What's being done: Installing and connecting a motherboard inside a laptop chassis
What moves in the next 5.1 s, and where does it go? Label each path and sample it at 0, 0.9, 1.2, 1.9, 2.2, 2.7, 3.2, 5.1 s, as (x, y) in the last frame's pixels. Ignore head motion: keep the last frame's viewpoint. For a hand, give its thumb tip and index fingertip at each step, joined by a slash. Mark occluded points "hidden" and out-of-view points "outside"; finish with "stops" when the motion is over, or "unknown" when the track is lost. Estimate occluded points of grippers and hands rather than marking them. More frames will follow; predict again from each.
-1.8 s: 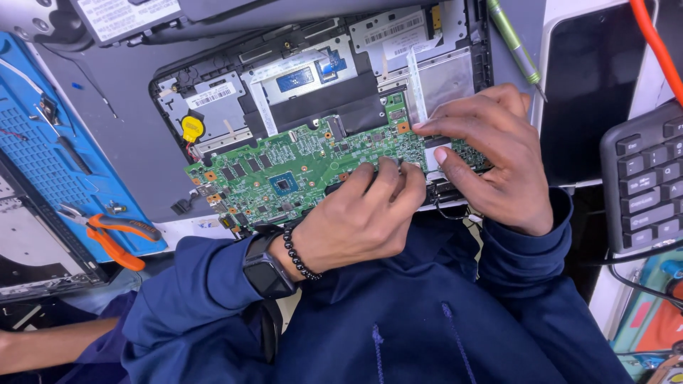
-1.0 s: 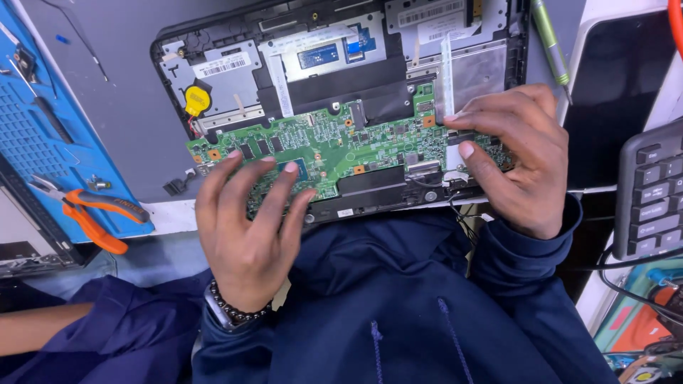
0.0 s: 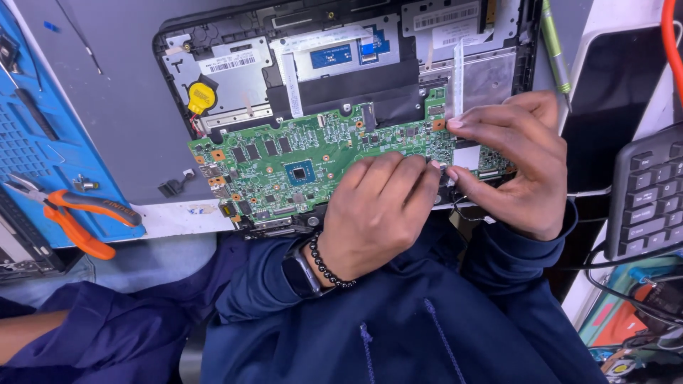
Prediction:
green laptop motherboard: (347, 153) (350, 151) (348, 150) (346, 152) (345, 159) (360, 173) (370, 183) (323, 150)
left hand: (434, 174)/(431, 168) (436, 177)/(433, 163) (423, 172)/(427, 165) (427, 175)/(429, 169) (439, 187)/(432, 176) (455, 166)/(452, 116) (458, 172)/(453, 135) (404, 186)/(400, 190)
right hand: (443, 166)/(454, 129) (441, 162)/(445, 132) (439, 165)/(449, 137) (436, 154)/(464, 149) (443, 156)/(473, 159) (457, 166)/(486, 180) (480, 148)/(487, 172) outside

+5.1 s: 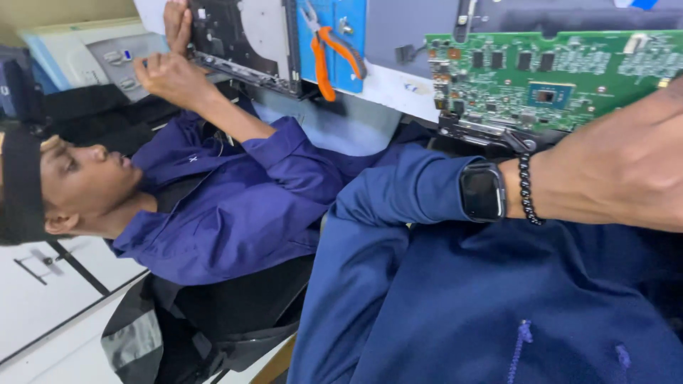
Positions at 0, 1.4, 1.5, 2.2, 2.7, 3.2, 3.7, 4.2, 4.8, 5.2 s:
green laptop motherboard: (592, 83) (664, 111) (661, 109) (644, 100) (649, 96) (667, 93) outside outside outside (680, 87)
left hand: outside/(676, 189) outside outside outside outside outside outside outside (539, 158)/(597, 13) (536, 151)/(595, 35)
right hand: (262, 27)/(258, 29) outside outside outside outside outside outside outside outside outside

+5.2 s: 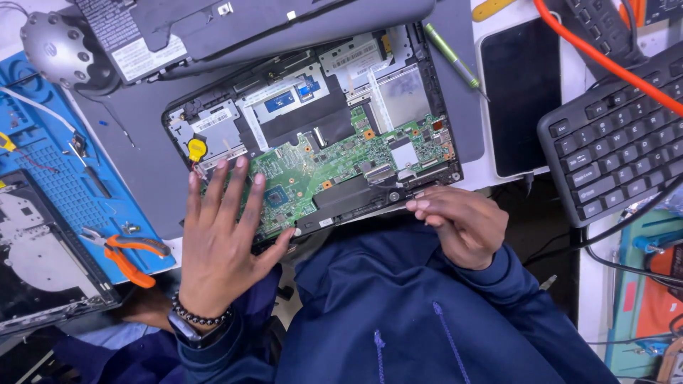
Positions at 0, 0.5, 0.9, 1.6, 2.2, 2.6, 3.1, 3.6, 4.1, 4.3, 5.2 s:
left hand: (295, 230)/(262, 174) (257, 256)/(226, 185) (232, 230)/(168, 181) (202, 215)/(186, 184) (200, 202)/(195, 174) (201, 204)/(202, 178) (206, 205)/(189, 174) (210, 208)/(175, 181) (210, 205)/(190, 177) (212, 202)/(210, 205) (215, 209)/(207, 194)
right hand: (431, 218)/(422, 207) (418, 175)/(436, 152) (432, 165)/(443, 146) (437, 164)/(436, 147) (425, 164)/(435, 155) (422, 162)/(430, 158) (423, 164)/(430, 160) (416, 173)/(430, 164) (420, 174)/(434, 151) (424, 173)/(435, 147) (432, 164)/(444, 166)

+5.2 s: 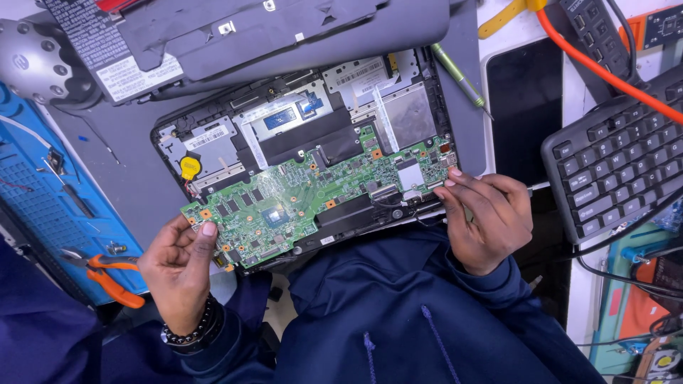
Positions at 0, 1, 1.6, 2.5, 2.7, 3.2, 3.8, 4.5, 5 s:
green laptop motherboard: (318, 189) (316, 188) (320, 191) (319, 193) (320, 192) (316, 188) (317, 191) (319, 199) (314, 207)
left hand: (210, 227)/(200, 211) (203, 223)/(197, 212) (206, 224)/(209, 228) (209, 225)/(194, 269) (210, 222)/(195, 263) (215, 234)/(169, 212) (223, 239)/(184, 217) (240, 241)/(211, 206) (208, 257)/(188, 234)
right hand: (437, 182)/(449, 185) (432, 188)/(440, 156) (441, 182)/(440, 164) (440, 182)/(439, 165) (440, 182)/(447, 165) (471, 177)/(474, 180) (466, 182)/(478, 179) (413, 209)/(415, 155) (434, 182)/(418, 163)

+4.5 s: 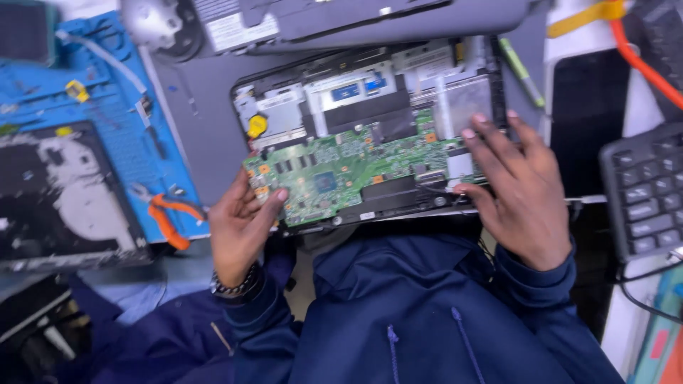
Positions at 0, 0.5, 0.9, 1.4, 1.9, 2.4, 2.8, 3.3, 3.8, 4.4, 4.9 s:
left hand: (284, 194)/(263, 159) (255, 201)/(241, 177) (272, 206)/(241, 173) (262, 197)/(245, 172) (261, 194)/(245, 170) (264, 191)/(245, 168) (269, 192)/(249, 170) (263, 192)/(248, 172) (267, 190)/(248, 170) (270, 187)/(240, 161) (261, 198)/(234, 172)
right hand: (455, 187)/(467, 134) (479, 169)/(467, 144) (525, 163)/(500, 144) (543, 141)/(514, 130) (481, 134)/(485, 133) (485, 135)/(487, 140) (494, 137)/(486, 124) (501, 147)/(500, 146) (505, 156)/(505, 151) (495, 175)/(496, 175) (483, 176)/(495, 168)

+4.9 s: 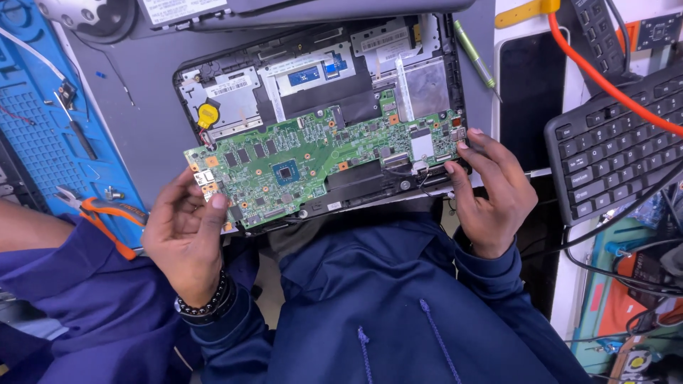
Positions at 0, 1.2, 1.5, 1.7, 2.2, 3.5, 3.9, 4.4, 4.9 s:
left hand: (222, 196)/(187, 170) (217, 183)/(191, 164) (221, 184)/(194, 165) (221, 178)/(195, 161) (220, 183)/(195, 168) (95, 245)/(94, 234) (229, 180)/(208, 166) (255, 211)/(213, 160) (258, 207)/(224, 173)
right hand: (447, 156)/(459, 148) (467, 142)/(459, 128) (457, 137)/(446, 129) (457, 136)/(448, 130) (458, 139)/(451, 133) (466, 148)/(483, 150) (479, 142)/(488, 145) (466, 152)/(468, 142) (445, 156)/(457, 135)

